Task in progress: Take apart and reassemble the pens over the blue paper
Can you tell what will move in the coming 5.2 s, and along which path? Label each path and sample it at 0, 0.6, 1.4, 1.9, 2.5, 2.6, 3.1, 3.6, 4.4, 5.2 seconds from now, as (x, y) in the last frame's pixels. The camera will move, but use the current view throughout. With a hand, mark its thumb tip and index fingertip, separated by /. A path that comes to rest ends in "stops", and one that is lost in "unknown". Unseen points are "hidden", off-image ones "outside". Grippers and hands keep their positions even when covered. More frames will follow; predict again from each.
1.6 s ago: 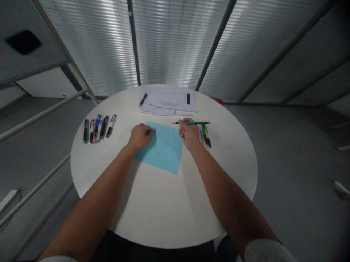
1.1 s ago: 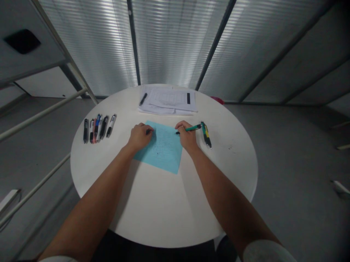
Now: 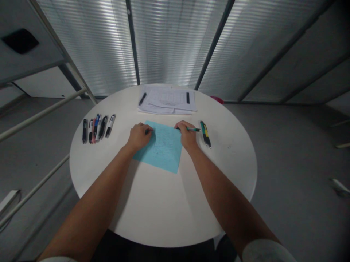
green pen with black grip: (188, 130) (187, 126) (185, 129) (185, 123) (193, 123) (193, 123) (196, 123) (196, 122) (198, 121) (198, 127)
left hand: (149, 132)/(152, 131) (149, 132)/(152, 131) (149, 132)/(152, 131) (149, 132)/(152, 131) (149, 132)/(153, 130) (149, 132)/(153, 131) (149, 132)/(152, 130) (150, 132)/(152, 130) (150, 132)/(153, 130) (125, 127)/(120, 124)
right hand: (180, 125)/(176, 130) (187, 117)/(191, 110) (180, 121)/(183, 112) (183, 124)/(183, 111) (191, 127)/(189, 124) (191, 127)/(189, 125) (193, 127)/(192, 125) (187, 128)/(183, 125) (191, 126)/(187, 125) (177, 131)/(170, 131)

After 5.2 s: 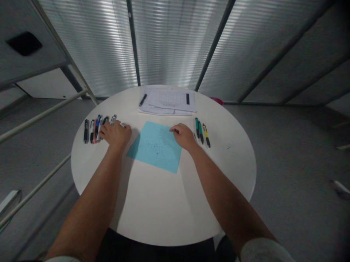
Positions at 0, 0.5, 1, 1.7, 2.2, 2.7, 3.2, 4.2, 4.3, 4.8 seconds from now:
white pen with black grip: (113, 122) (117, 122) (123, 123) (166, 127) stops
left hand: (125, 127)/(120, 124) (121, 127)/(121, 123) (122, 129)/(124, 123) (155, 129)/(156, 127) (153, 124)/(152, 127) (151, 125)/(150, 126) stops
right hand: (176, 132)/(170, 132) (176, 132)/(169, 132) (176, 132)/(170, 132) (179, 123)/(177, 125) (179, 121)/(176, 123) (179, 122)/(177, 123) (178, 123)/(177, 123) (177, 124)/(175, 124) stops

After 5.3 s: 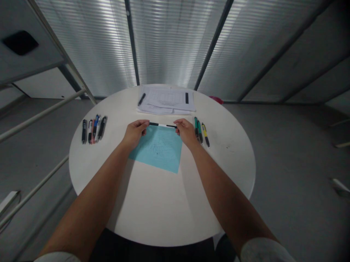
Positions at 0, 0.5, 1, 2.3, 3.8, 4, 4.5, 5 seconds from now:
white pen with black grip: (162, 125) (163, 124) (162, 124) (162, 126) (162, 125) (162, 125) (164, 129) (164, 132)
right hand: (177, 124)/(174, 124) (177, 121)/(175, 122) (176, 120)/(175, 127) (170, 130)/(171, 127) (174, 124)/(173, 121) (171, 127)/(171, 122) (171, 130)/(171, 121) (165, 136)/(165, 136)

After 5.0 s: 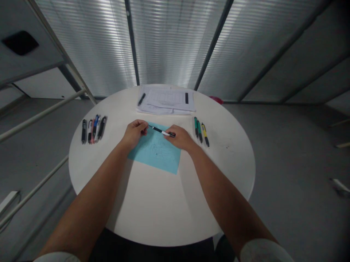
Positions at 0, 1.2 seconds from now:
white pen with black grip: (164, 132) (170, 125)
right hand: (165, 136)/(165, 136) (174, 128)/(172, 127)

